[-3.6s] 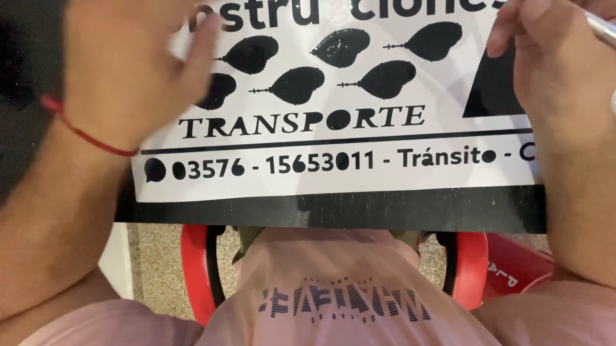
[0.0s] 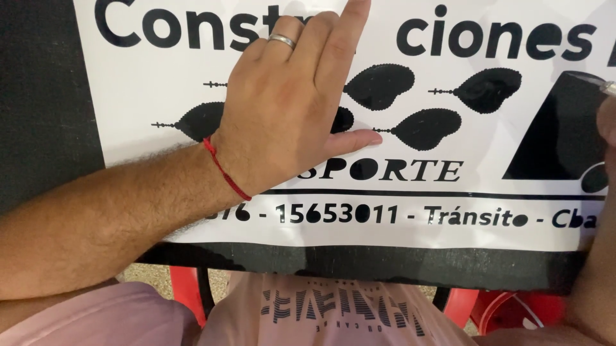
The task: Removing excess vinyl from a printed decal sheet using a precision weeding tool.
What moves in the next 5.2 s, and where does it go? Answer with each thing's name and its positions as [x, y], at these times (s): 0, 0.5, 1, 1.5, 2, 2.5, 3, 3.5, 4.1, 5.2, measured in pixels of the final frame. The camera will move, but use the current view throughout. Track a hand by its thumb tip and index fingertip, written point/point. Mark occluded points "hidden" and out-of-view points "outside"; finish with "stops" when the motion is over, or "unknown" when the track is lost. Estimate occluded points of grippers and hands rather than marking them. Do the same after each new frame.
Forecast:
silver craft knife: hidden hidden outside outside outside [573, 138] [482, 127] [478, 124] [483, 130] [535, 125]
black rosary-shaped vinyl piece: [379, 86] [379, 86] [379, 86] [379, 86] [379, 86] [379, 86] [379, 86] [386, 85] [369, 88] [471, 111]
left hand: [381, 145]/outside [386, 143]/[356, 9] [382, 142]/[358, 14] [380, 145]/[358, 27] [383, 145]/[358, 33] [380, 142]/[359, 38] [363, 140]/[365, 80] [371, 61]/[364, 69] [346, 58]/[345, 55] [425, 125]/[403, 102]

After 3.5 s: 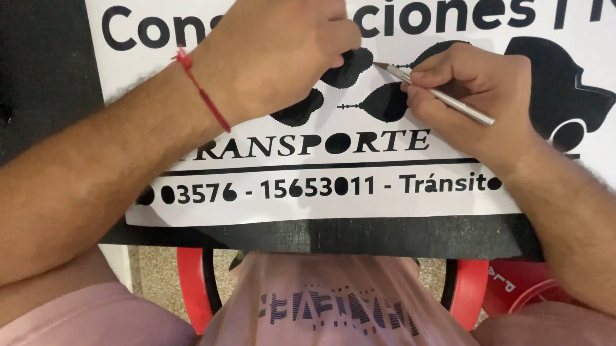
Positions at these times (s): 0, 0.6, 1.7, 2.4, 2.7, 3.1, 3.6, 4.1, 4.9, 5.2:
silver craft knife: [435, 93] [438, 97] [474, 81] [518, 44] [413, 77] [389, 94] [385, 94] [388, 88] stops
black rosary-shaped vinyl piece: [348, 67] [330, 69] [357, 37] hidden hidden hidden hidden hidden hidden hidden
left hand: [334, 49]/[328, 56] [309, 45]/[307, 43] [339, 63]/[317, 45] outside unknown
right hand: [407, 87]/[416, 84] [405, 93]/[413, 89] [446, 70]/[456, 61] [462, 46]/[477, 25] [387, 67]/[377, 53] [362, 93]/[372, 88] [362, 93]/[371, 92] [366, 80]/[376, 91] stops

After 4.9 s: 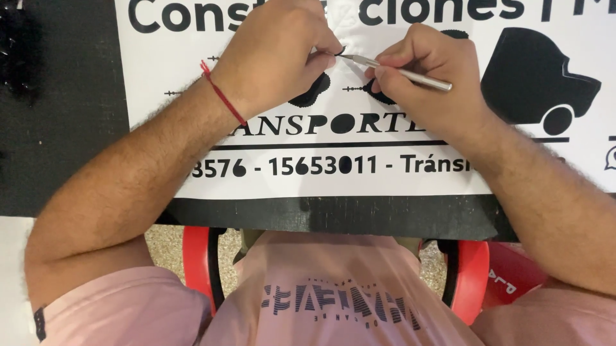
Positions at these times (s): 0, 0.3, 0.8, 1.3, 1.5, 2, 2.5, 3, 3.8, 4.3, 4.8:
silver craft knife: [397, 71] [400, 69] [541, 53] [527, 71] [529, 69] [530, 73] [526, 72] [526, 73] [531, 70] [520, 76] [526, 73]
black rosary-shaped vinyl piece: [454, 34] [454, 34] [454, 34] [454, 34] [454, 34] [454, 34] [457, 47] [443, 48] [456, 50] [455, 52] [453, 47]
left hand: [333, 56]/[331, 61] [331, 45]/[327, 59] [319, 49]/[319, 52] [422, 43]/[417, 50] [420, 32]/[418, 49] [420, 36]/[445, 48] [421, 38]/[463, 37] [423, 28]/[409, 38] [426, 28]/[427, 40] [420, 35]/[409, 49] outside/[366, 13]
right hand: [377, 66]/[386, 72] [377, 63]/[387, 68] [497, 50]/[510, 37] [492, 67]/[509, 67] [492, 65]/[505, 63] [497, 64]/[508, 67] [497, 66]/[507, 68] [493, 67]/[506, 67] [496, 63]/[510, 62] [486, 69]/[497, 67] [489, 66]/[501, 68]

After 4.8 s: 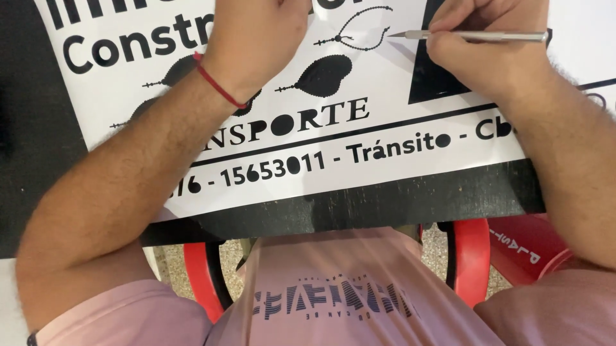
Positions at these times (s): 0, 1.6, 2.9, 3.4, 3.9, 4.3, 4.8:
silver craft knife: [470, 36] [473, 37] [488, 12] outside [368, 50] [212, 127] [191, 136]
right hand: [433, 36]/[442, 36] [429, 45]/[440, 39] [485, 22]/[473, 33] outside/[487, 11] unknown

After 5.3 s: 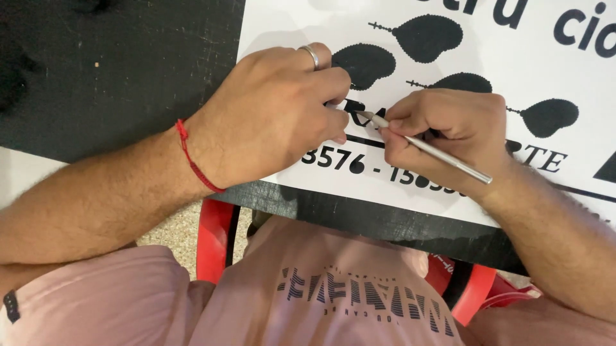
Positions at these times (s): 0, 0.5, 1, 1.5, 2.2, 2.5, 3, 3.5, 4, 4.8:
silver craft knife: [425, 146] [481, 140] [450, 154] [488, 131] [561, 196] [525, 181] [529, 175] [556, 193] [555, 186] outside
left hand: [346, 115]/[324, 135] [331, 94]/[317, 131] [347, 109]/[344, 127] [346, 114]/[347, 129] [442, 175]/[424, 167] [445, 187]/[427, 152] [441, 183]/[430, 150] [437, 165]/[474, 152] [440, 157]/[470, 150] [561, 251]/[536, 241]
right hand: [380, 130]/[400, 140] [427, 122]/[449, 132] [408, 138]/[424, 145] [445, 116]/[472, 127] [508, 167]/[528, 177] [481, 160]/[500, 168] [482, 155]/[502, 166] [502, 168]/[522, 181] [503, 160]/[530, 179] [549, 259]/[578, 269]

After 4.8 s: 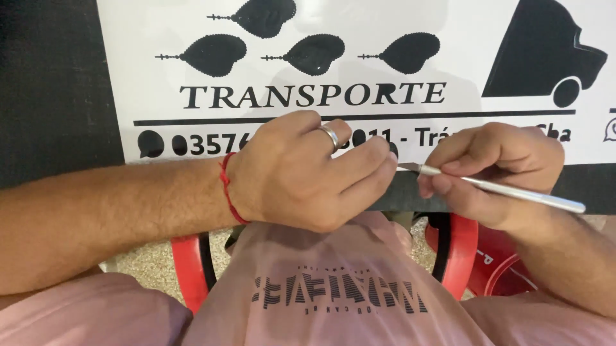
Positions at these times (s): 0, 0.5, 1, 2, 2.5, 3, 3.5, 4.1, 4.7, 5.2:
silver craft knife: [491, 186] [454, 115] [450, 112] [250, 181] [241, 153] [244, 122] [315, 162] [310, 161] [379, 173] [384, 169]
left hand: [375, 156]/[376, 158] [375, 140]/[361, 92] [378, 139]/[376, 88] [178, 190]/[192, 190] [164, 188]/[183, 180] [162, 188]/[185, 181] [240, 201]/[238, 156] [258, 212]/[239, 155] [328, 215]/[298, 149] [324, 218]/[299, 150]
right hand: [430, 181]/[455, 182] [406, 106]/[422, 107] [403, 104]/[421, 107] [204, 179]/[202, 174] [205, 152]/[213, 157] [210, 131]/[221, 132] [279, 159]/[291, 161] [274, 155]/[286, 158] [343, 159]/[354, 162] [343, 155]/[356, 163]

